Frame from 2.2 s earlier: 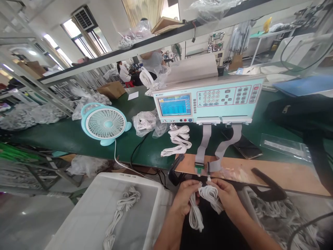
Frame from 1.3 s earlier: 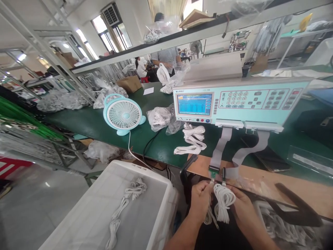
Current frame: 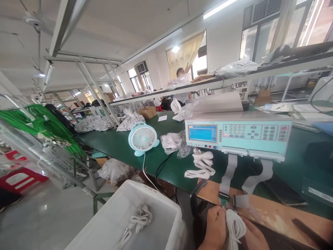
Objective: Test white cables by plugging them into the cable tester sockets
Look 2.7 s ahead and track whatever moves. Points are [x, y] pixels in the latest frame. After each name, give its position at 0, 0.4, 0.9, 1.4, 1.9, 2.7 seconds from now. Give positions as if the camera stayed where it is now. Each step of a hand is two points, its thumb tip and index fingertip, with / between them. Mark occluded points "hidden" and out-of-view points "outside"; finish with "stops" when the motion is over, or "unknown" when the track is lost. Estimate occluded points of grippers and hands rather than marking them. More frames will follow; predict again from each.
coiled white cable: outside outside outside outside outside [240, 243]

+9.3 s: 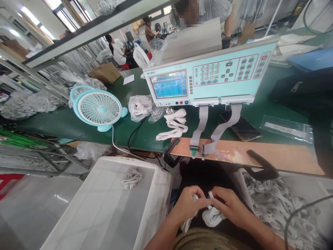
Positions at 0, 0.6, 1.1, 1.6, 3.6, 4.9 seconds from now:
coiled white cable: [213, 215] [202, 180] [203, 180] [199, 176] hidden hidden
coiled white cable: [187, 222] [190, 197] [185, 192] [189, 188] [203, 200] [214, 207]
left hand: [208, 201]/[203, 201] [198, 170]/[197, 175] [198, 169]/[197, 174] [194, 162]/[194, 169] [200, 178]/[202, 176] [211, 190]/[212, 191]
right hand: [209, 199]/[216, 206] [201, 166]/[203, 172] [200, 163]/[205, 172] [200, 161]/[203, 169] [250, 199]/[249, 192] [212, 195]/[212, 200]

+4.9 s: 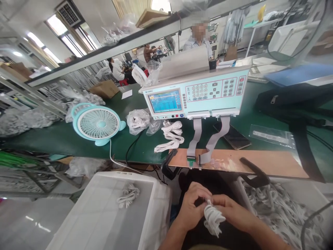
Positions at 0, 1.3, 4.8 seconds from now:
coiled white cable: [213, 218] [200, 184] hidden
left hand: [209, 201]/[210, 201] [191, 172]/[192, 179] [195, 168]/[194, 174]
right hand: [210, 206]/[211, 211] [199, 178]/[201, 177] [200, 173]/[202, 180]

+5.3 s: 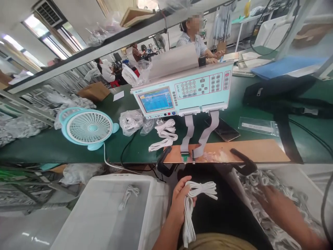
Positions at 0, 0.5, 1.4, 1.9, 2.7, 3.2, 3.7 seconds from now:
coiled white cable: [202, 190] [209, 188] [211, 205] [202, 194] [196, 181] [192, 178] [193, 178]
coiled white cable: [188, 224] [191, 228] [186, 223] [186, 217] [175, 201] [182, 197] [186, 197]
left hand: [191, 183]/[190, 178] [203, 199]/[203, 199] [204, 197]/[201, 194] [202, 187]/[199, 186] [188, 175]/[189, 183] [186, 168]/[183, 177] [187, 167]/[190, 172]
right hand: [248, 193]/[252, 191] [213, 181]/[214, 191] [207, 198]/[207, 198] [204, 184]/[205, 184] [193, 167]/[192, 172] [193, 166]/[192, 169] [194, 167]/[192, 168]

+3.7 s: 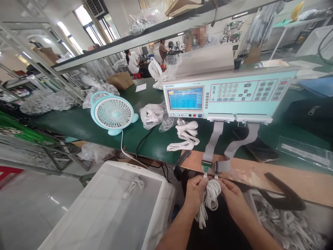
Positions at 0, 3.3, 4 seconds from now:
coiled white cable: [202, 213] [225, 204] [214, 194]
left hand: [208, 179]/[209, 185] [222, 193]/[215, 194] [207, 181]/[206, 190]
right hand: [216, 181]/[212, 181] [231, 193]/[230, 202] [214, 178]/[213, 184]

